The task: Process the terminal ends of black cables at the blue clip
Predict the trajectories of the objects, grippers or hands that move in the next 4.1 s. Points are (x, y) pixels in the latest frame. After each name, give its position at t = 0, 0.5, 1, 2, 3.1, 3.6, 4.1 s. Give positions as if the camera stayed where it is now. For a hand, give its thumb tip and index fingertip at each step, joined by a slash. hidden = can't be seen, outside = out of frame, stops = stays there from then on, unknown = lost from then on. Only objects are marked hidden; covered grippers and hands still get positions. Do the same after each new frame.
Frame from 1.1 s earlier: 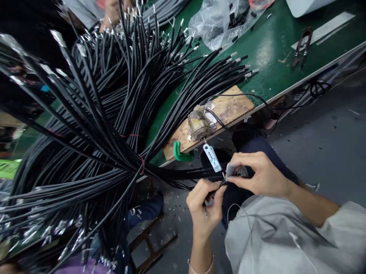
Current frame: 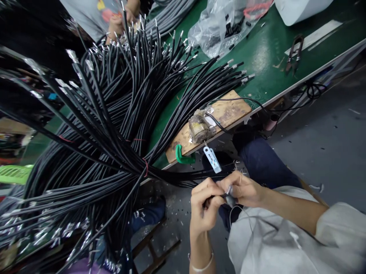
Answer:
small dark hand tool: (230, 200) (242, 174) hidden hidden hidden (236, 171) (230, 183)
left hand: (224, 198)/(226, 205) (219, 188)/(220, 191) (220, 181)/(221, 187) (220, 182)/(223, 183) (224, 185)/(222, 192) (227, 185)/(226, 193) (219, 182)/(223, 200)
right hand: (231, 193)/(234, 204) (208, 150)/(215, 161) (221, 144)/(214, 161) (220, 174)/(221, 180) (223, 179)/(223, 181) (225, 180)/(228, 173) (223, 188)/(229, 197)

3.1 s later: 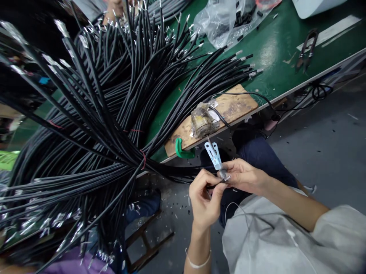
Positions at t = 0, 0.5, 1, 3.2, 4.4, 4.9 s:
black cable bundle with red band: (144, 161) (143, 160) (144, 160) (146, 160) hidden (79, 118)
small dark hand tool: hidden (237, 168) (231, 180) (259, 176) hidden hidden
left hand: (224, 182)/(222, 188) (227, 182)/(225, 189) (219, 179)/(222, 196) (193, 178)/(193, 171) unknown
right hand: (224, 176)/(223, 178) (226, 177)/(228, 170) (223, 185)/(228, 194) (263, 204)/(253, 193) unknown

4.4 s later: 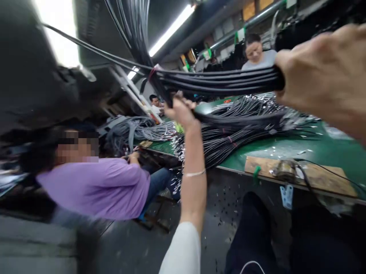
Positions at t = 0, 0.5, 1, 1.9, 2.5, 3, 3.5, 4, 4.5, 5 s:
black cable bundle with red band: (156, 75) (235, 133) (238, 138) (231, 168) (226, 168) (226, 168) (225, 169) (228, 170) (231, 168) (227, 168)
small dark hand tool: hidden hidden hidden (317, 189) hidden hidden hidden hidden (291, 231) (292, 225)
left hand: (179, 94)/(181, 95) (255, 152)/(254, 145) (265, 173)/(267, 165) (262, 248)/(264, 244) outside (256, 230)/(260, 227) (258, 252)/(266, 254) (270, 245)/(284, 244) (269, 221)/(268, 221) (276, 231)/(279, 232)

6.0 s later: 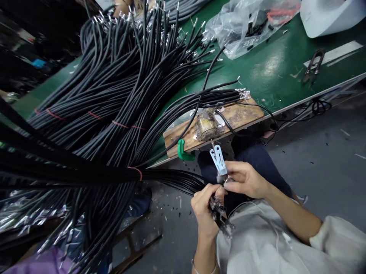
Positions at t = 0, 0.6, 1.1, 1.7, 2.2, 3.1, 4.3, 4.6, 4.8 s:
small dark hand tool: hidden (234, 178) (232, 191) (240, 180) (237, 177) (237, 188) (233, 177) (232, 180) (235, 173)
left hand: (221, 188)/(226, 195) (216, 184)/(221, 190) (226, 187)/(228, 198) (224, 185)/(221, 188) (227, 187)/(228, 187) (223, 192)/(225, 191) (226, 185)/(227, 188) (224, 185)/(227, 200) (221, 183)/(222, 205)
right hand: (226, 186)/(220, 181) (223, 183)/(228, 181) (229, 185)/(233, 194) (214, 150)/(218, 163) (232, 147)/(223, 162) (228, 183)/(229, 192) (229, 181)/(230, 185) (231, 182)/(227, 184) (230, 185)/(228, 171)

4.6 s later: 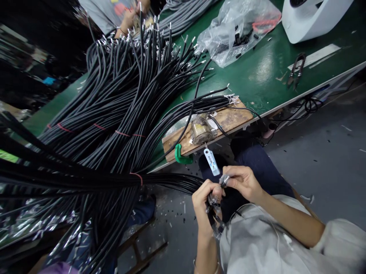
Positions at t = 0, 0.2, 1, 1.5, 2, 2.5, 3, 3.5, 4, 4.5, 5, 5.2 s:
small dark hand tool: (226, 180) (229, 173) (235, 177) (226, 180) (236, 178) (234, 177) (233, 176) (236, 186) (224, 182) (226, 176) (234, 180) (237, 180)
left hand: (219, 185)/(223, 200) (216, 183)/(219, 205) (218, 182)/(223, 189) (218, 184)/(222, 196) (226, 190)/(222, 195) (221, 179)/(217, 184) (222, 190)/(222, 188) (224, 195)/(221, 197) (221, 189)/(220, 194) (221, 188)/(222, 203) (222, 188)/(222, 191) (222, 186)/(223, 188)
right hand: (225, 182)/(222, 184) (224, 185)/(222, 171) (223, 174)/(225, 181) (223, 182)/(223, 189) (216, 162)/(222, 171) (212, 149)/(206, 164) (230, 155)/(223, 163) (221, 190)/(223, 190) (223, 181)/(223, 188) (220, 186)/(224, 185) (223, 180)/(224, 181) (226, 177)/(225, 181)

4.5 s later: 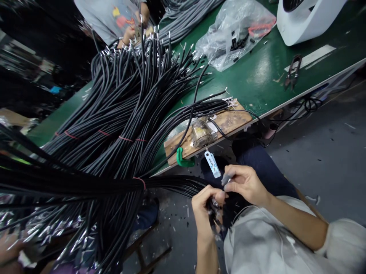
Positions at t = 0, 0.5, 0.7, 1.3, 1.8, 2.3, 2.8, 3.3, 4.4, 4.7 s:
small dark hand tool: (228, 178) (236, 181) (238, 181) (233, 194) (233, 186) (233, 178) (234, 186) (224, 179) (227, 178) (243, 178)
left hand: (223, 190)/(224, 205) (224, 189)/(223, 193) (224, 188)/(225, 190) (227, 195)/(226, 199) (220, 187)/(217, 189) (222, 189)/(223, 190) (221, 194)/(217, 198) (219, 188)/(220, 190) (221, 191)/(224, 198) (222, 187)/(220, 195)
right hand: (221, 188)/(225, 187) (225, 182)/(225, 183) (228, 179)/(227, 183) (222, 186)/(232, 195) (209, 153)/(210, 167) (226, 152)/(219, 165) (221, 194)/(221, 188) (221, 179)/(222, 185) (222, 183)/(223, 186) (227, 178)/(233, 180)

